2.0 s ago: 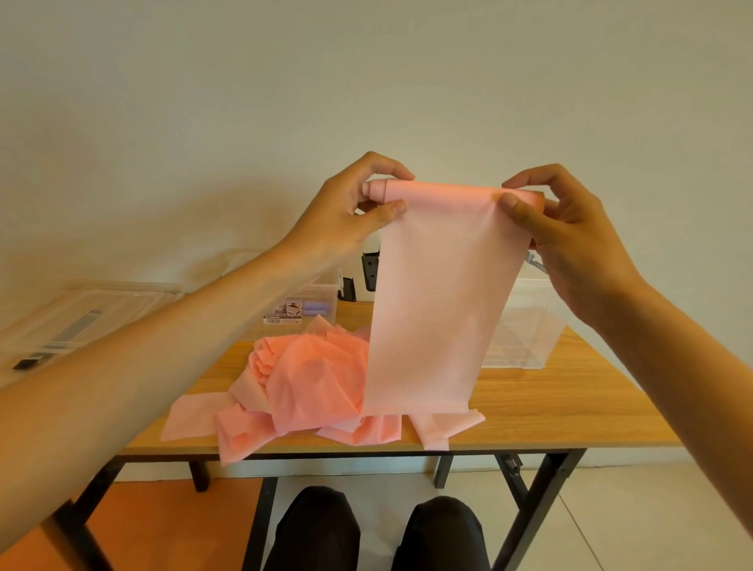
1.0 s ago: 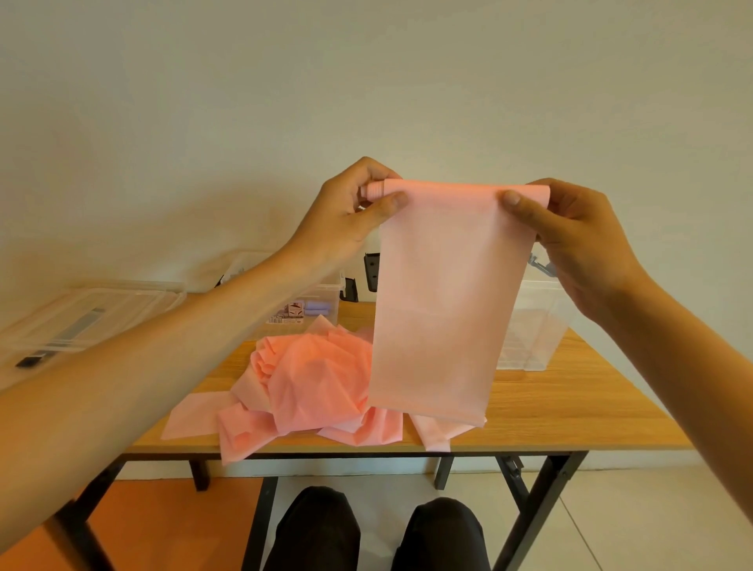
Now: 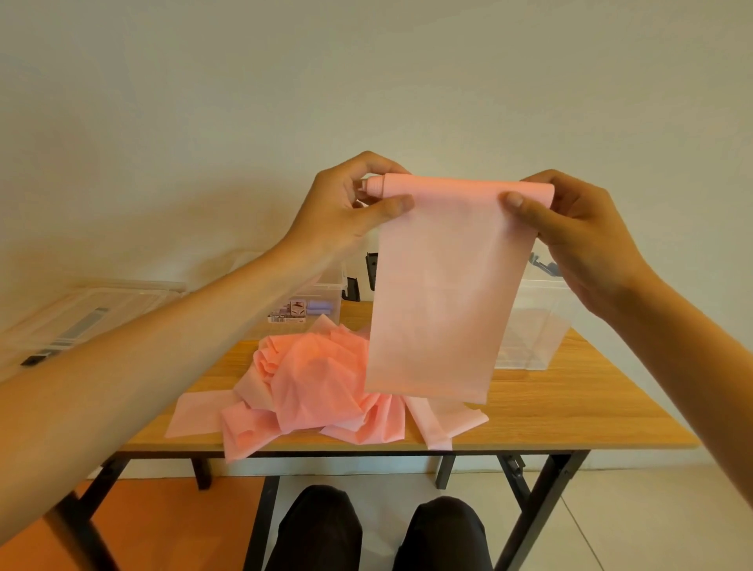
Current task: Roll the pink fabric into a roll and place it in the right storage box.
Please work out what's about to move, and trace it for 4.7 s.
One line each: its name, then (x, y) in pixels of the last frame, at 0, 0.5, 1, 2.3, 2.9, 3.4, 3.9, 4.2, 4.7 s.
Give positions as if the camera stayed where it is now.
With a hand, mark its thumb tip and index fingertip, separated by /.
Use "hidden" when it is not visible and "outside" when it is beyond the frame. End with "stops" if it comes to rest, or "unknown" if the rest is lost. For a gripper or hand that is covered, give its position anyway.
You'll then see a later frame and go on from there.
left hand: (409, 203)/(405, 184) (401, 188)/(407, 185) (405, 205)/(415, 190) (404, 212)/(400, 192) (400, 203)/(393, 201) (405, 219)/(403, 201) stops
right hand: (513, 193)/(505, 199) (503, 193)/(499, 196) (496, 209)/(497, 185) (495, 203)/(495, 203) (484, 209)/(487, 199) (489, 207)/(493, 210) (491, 207)/(492, 213) (486, 210)/(490, 218) (484, 218)/(483, 214)

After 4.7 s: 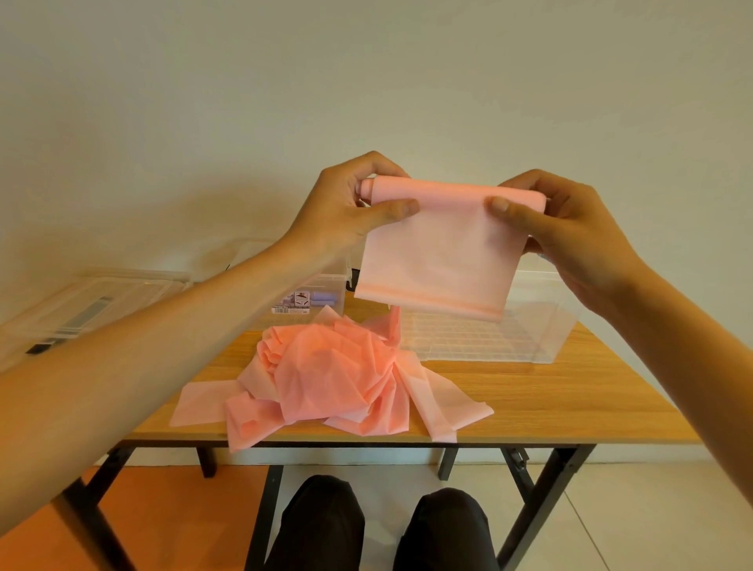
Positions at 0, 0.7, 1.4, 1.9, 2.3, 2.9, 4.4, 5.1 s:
pink fabric roll: (447, 226) (448, 221) (448, 216) (445, 211) (446, 204) (445, 204) (451, 210) (434, 228)
left hand: (414, 208)/(407, 190) (416, 209)/(409, 188) (412, 208)/(404, 186) (410, 207)/(403, 186) (409, 208)/(400, 188) (408, 210)/(397, 193) (429, 218)/(427, 206) (422, 231)/(420, 221)
right hand: (495, 205)/(494, 201) (498, 192)/(494, 201) (489, 201)/(489, 209) (486, 201)/(480, 211) (486, 203)/(486, 199) (482, 205)/(479, 199) (466, 224)/(468, 210) (442, 235)/(437, 228)

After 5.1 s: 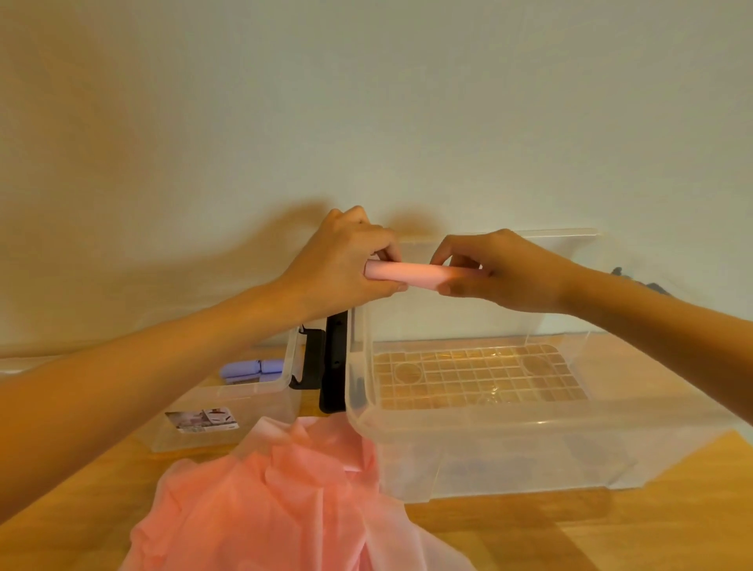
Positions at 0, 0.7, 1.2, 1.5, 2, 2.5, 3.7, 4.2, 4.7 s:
pink fabric roll: (426, 276) (425, 288) (416, 302) (422, 321) (407, 340) (400, 344) (389, 356) (436, 364) (436, 364)
left hand: (403, 285)/(399, 268) (416, 279)/(408, 257) (394, 294)/(388, 256) (392, 301)/(384, 257) (392, 301)/(384, 261) (392, 300)/(386, 263) (392, 303)/(390, 264) (380, 270)/(387, 233) (280, 403)/(309, 276)
right hand: (440, 286)/(432, 271) (446, 297)/(443, 286) (435, 312)/(425, 300) (451, 327)/(433, 316) (460, 331)/(440, 334) (443, 333)/(428, 338) (426, 361)/(422, 346) (411, 321)/(423, 287) (365, 277)/(381, 184)

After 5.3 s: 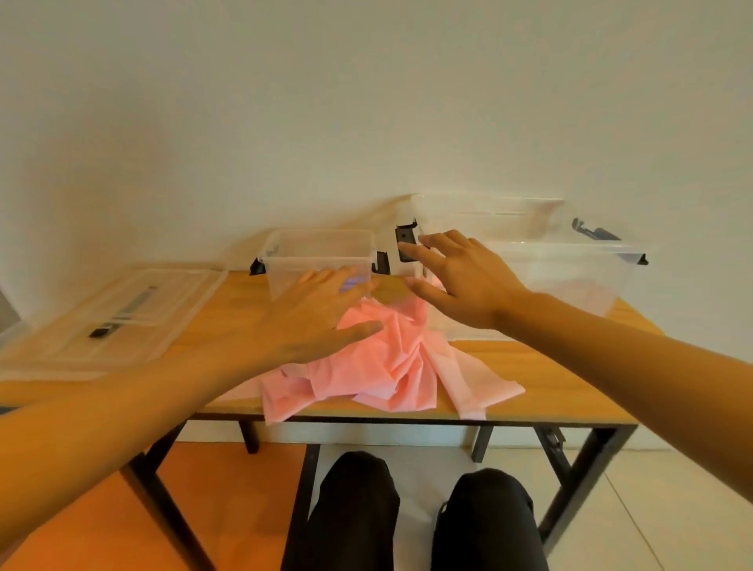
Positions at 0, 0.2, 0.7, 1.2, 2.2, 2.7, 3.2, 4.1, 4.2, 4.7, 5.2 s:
pink fabric strip: (468, 379) (468, 379) (451, 372) (500, 275) (468, 211) (461, 223) (474, 178) (502, 198) (500, 199) (471, 232) (482, 218)
left hand: (385, 318)/(380, 282) (410, 345)/(410, 298) (437, 375)/(443, 321) (482, 286)/(481, 235) (453, 175)/(459, 185) (479, 153)/(484, 158) (464, 218)/(459, 222) (486, 217)/(480, 226) (480, 218)/(478, 220) (486, 162)/(492, 162) (496, 170)/(498, 164)
right hand: (408, 278)/(405, 249) (427, 324)/(427, 298) (448, 387)/(446, 350) (514, 214)/(496, 188) (514, 111)/(519, 100) (497, 168)/(491, 187) (522, 125)/(510, 104) (559, 104)/(555, 104) (556, 102)/(551, 111) (502, 185)/(499, 182) (517, 148)/(500, 190)

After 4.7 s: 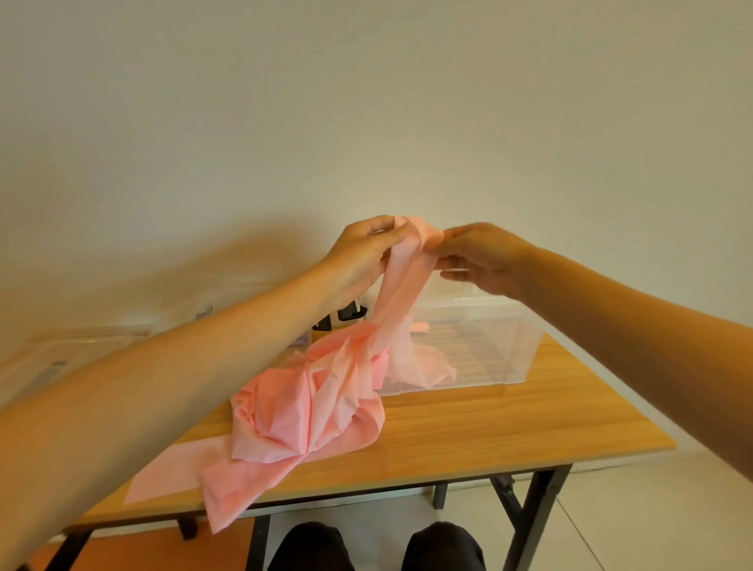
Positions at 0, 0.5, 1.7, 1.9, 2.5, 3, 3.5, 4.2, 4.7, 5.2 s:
pink fabric strip: (405, 288) (413, 276) (392, 296) (392, 296) (418, 304) (429, 308) (403, 302) (399, 300) (406, 289) (416, 291)
left hand: (408, 231)/(414, 229) (418, 237)/(419, 232) (418, 227)/(413, 238) (425, 267)/(413, 271) (404, 214)/(401, 210) (424, 279)/(428, 279) (396, 247)/(390, 251) (383, 242)/(383, 240) (351, 278)/(349, 271) (444, 265)/(391, 187)
right hand: (426, 250)/(422, 247) (434, 219)/(424, 253) (419, 247)/(413, 248) (436, 207)/(427, 212) (414, 213)/(402, 260) (431, 239)/(438, 223) (417, 229)/(444, 246) (400, 287)/(407, 234) (431, 235)/(430, 232) (426, 193)/(418, 174)

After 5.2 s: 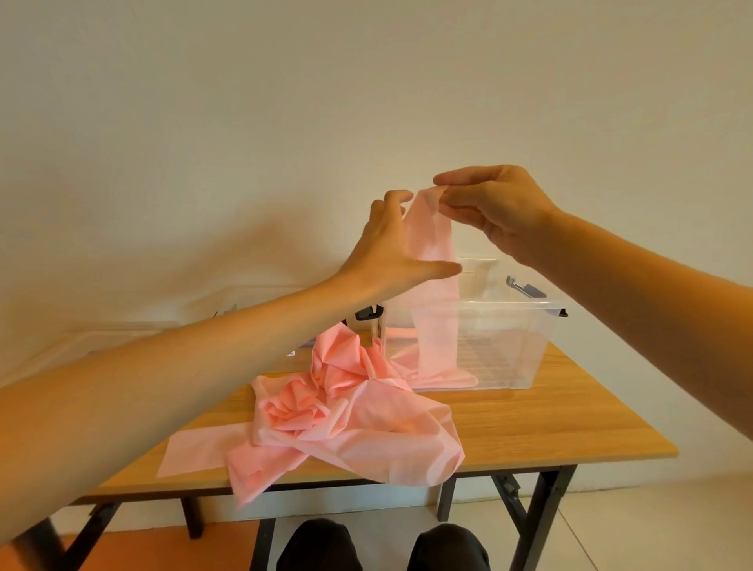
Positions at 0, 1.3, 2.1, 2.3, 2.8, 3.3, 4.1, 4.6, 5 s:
pink fabric strip: (432, 288) (442, 284) (444, 278) (446, 275) (434, 277) (411, 355) (403, 399) (402, 403) (398, 404)
left hand: (458, 264)/(413, 196) (427, 301)/(403, 201) (435, 247)/(441, 251) (440, 254)/(439, 241) (405, 266)/(399, 258) (368, 373)/(374, 376) (368, 469)/(384, 459) (384, 468)/(395, 455) (373, 459)/(385, 441)
right hand: (444, 202)/(437, 185) (457, 176)/(469, 200) (463, 177)/(472, 198) (468, 180)/(478, 200) (470, 228)/(470, 208) (472, 377)/(460, 378) (447, 461)/(459, 491) (393, 325)/(417, 315) (410, 320)/(413, 328)

